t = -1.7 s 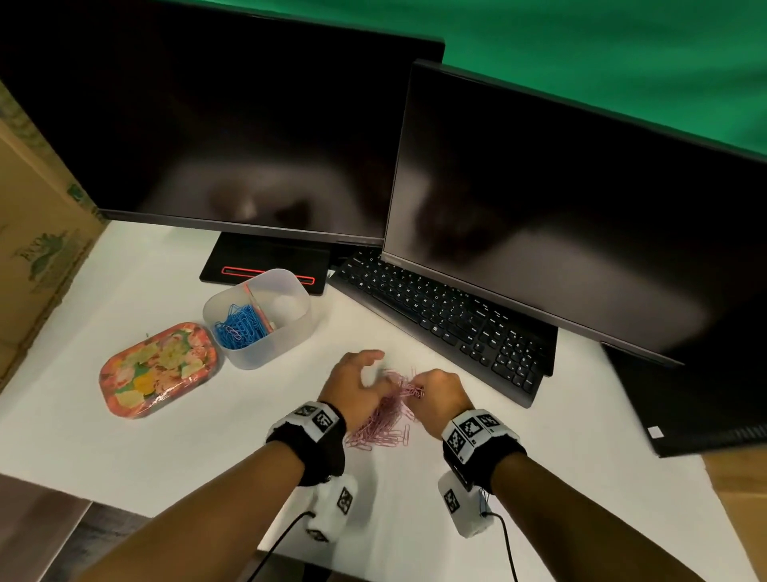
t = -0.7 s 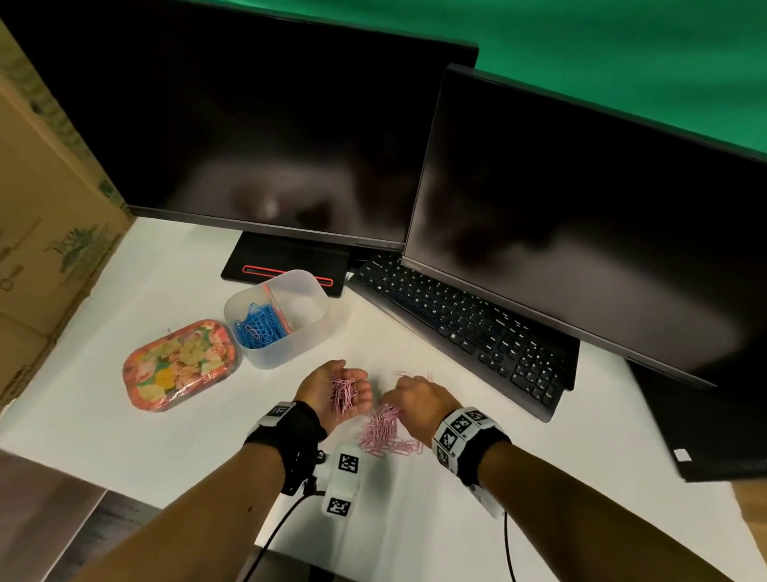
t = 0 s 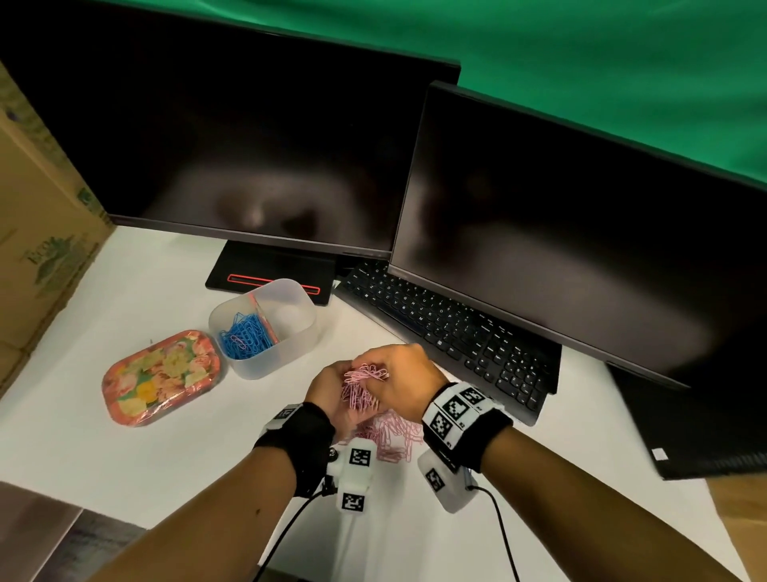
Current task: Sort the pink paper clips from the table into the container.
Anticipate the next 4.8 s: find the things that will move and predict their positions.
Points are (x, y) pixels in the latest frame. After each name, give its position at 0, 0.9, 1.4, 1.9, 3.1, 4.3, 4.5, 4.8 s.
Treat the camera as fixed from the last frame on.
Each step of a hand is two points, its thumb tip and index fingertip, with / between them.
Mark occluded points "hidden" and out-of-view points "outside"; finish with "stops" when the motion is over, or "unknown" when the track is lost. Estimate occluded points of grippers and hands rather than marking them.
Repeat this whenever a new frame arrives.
bunch of pink paper clips: (362, 388) (278, 304) (333, 381) (377, 442) (386, 420) (318, 402) (325, 403) (332, 410)
left hand: (353, 372)/(373, 372) (271, 277)/(291, 287) (310, 290)/(317, 289) (366, 439)/(378, 392) (370, 424)/(374, 380) (317, 383)/(330, 386) (324, 383)/(337, 388) (327, 386)/(346, 392)
right hand: (367, 380)/(353, 363) (375, 332)/(360, 315) (414, 369)/(406, 348) (398, 441)/(377, 402) (398, 421)/(395, 416) (371, 439)/(357, 426) (383, 427)/(365, 417) (374, 398)/(365, 385)

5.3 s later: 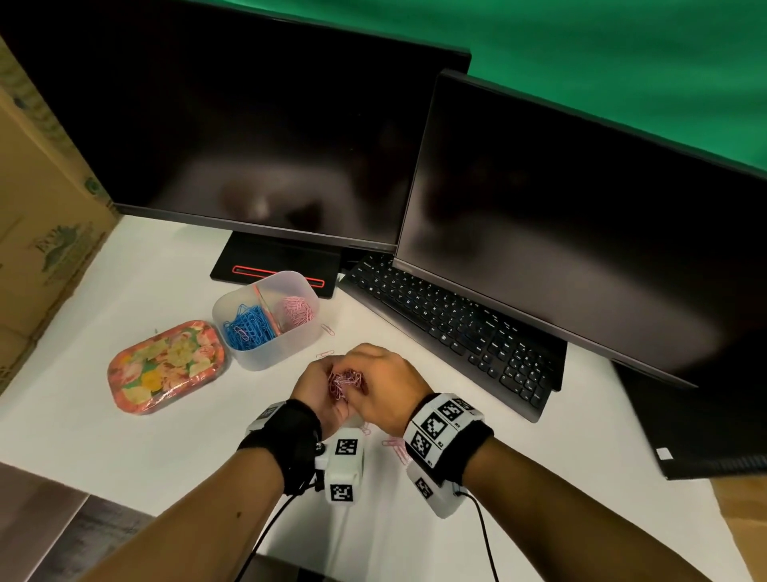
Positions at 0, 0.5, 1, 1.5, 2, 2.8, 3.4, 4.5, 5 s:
bunch of pink paper clips: (345, 384) (285, 294) (387, 430) (387, 430) (397, 425) (395, 437) (396, 418) (335, 395) (337, 408)
left hand: (346, 364)/(361, 365) (297, 275)/(304, 278) (304, 291)/(310, 288) (308, 385)/(315, 353) (358, 432)/(380, 392) (368, 439)/(379, 403) (379, 420)/(388, 419) (337, 376)/(353, 382) (340, 388)/(356, 397)
right hand: (346, 386)/(331, 370) (382, 360)/(376, 349) (362, 360)/(350, 337) (356, 383)/(324, 358) (428, 438)/(417, 387) (395, 452)/(400, 408) (399, 416)/(390, 417) (387, 458)/(368, 431) (398, 488)/(418, 419)

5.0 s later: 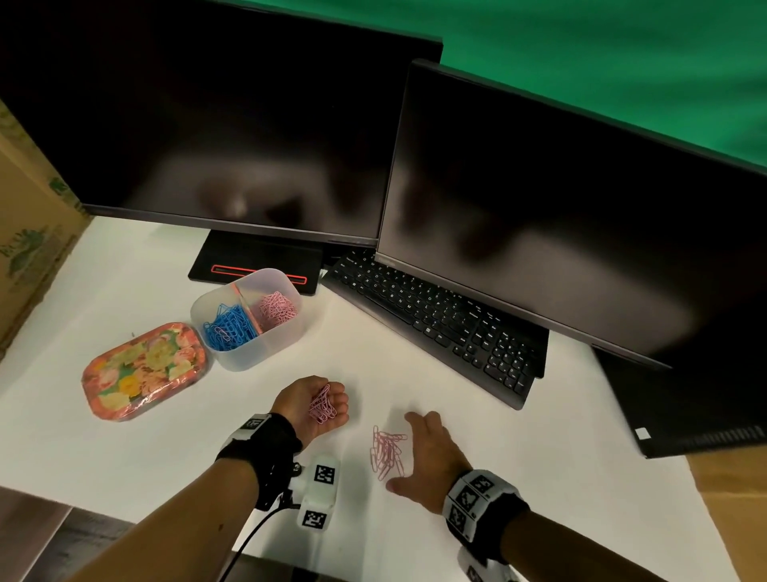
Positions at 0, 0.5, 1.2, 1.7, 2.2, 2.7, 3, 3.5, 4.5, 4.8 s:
bunch of pink paper clips: (322, 404) (327, 415) (354, 409) (328, 400) (338, 407) (346, 391) (279, 320) (277, 309) stops
left hand: (326, 385)/(342, 393) (329, 394)/(346, 405) (354, 387)/(374, 391) (332, 381)/(345, 389) (342, 386)/(357, 397) (344, 373)/(362, 372) (280, 304)/(293, 304) (334, 334)/(345, 329) (357, 430)/(379, 431) (376, 452)/(369, 453)
right hand: (387, 480)/(405, 411) (364, 450)/(371, 423) (363, 395)/(353, 387) (378, 497)/(373, 432) (406, 444)/(384, 436) (355, 386)/(333, 370) (388, 340)/(378, 325) (402, 414)/(396, 395) (405, 422)/(391, 408) (432, 422)/(423, 422)

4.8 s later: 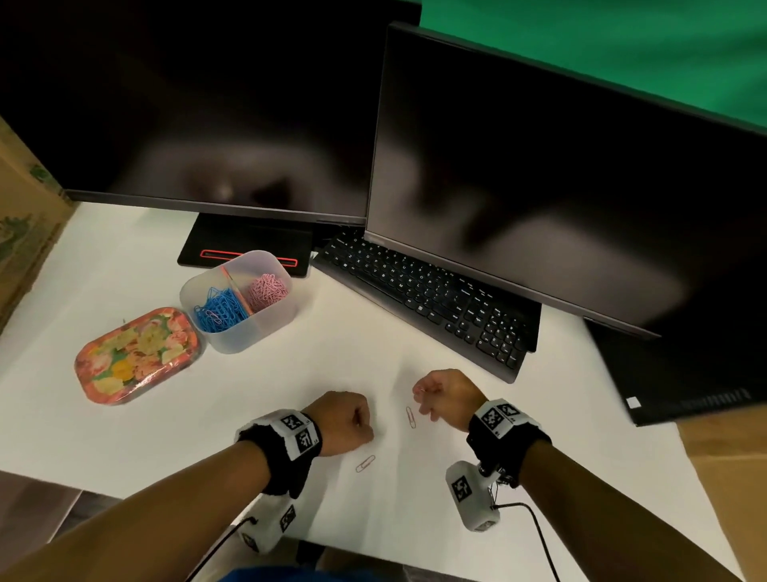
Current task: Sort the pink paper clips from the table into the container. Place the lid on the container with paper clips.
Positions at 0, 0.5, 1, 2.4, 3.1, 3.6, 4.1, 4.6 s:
translucent divided plastic container: (237, 301) (237, 301) (237, 301) (237, 301) (237, 301) (245, 299) (322, 344) (329, 372)
orange floral lid: (138, 354) (138, 354) (138, 354) (138, 354) (138, 354) (138, 354) (192, 350) (353, 331)
bunch of pink paper clips: (267, 290) (267, 290) (267, 290) (267, 290) (267, 290) (275, 298) (349, 342) hidden
left hand: (369, 427)/(363, 429) (369, 434)/(364, 427) (355, 401)/(357, 399) (401, 401)/(395, 398) (255, 260)/(261, 262) (211, 329)/(191, 272) (180, 384)/(184, 304) (331, 380)/(362, 285)
right hand: (425, 398)/(416, 397) (419, 404)/(423, 406) (418, 413)/(412, 416) (432, 358)/(437, 374) (271, 255)/(275, 268) (300, 307)/(292, 315) (370, 375)/(363, 376) (386, 379)/(381, 367)

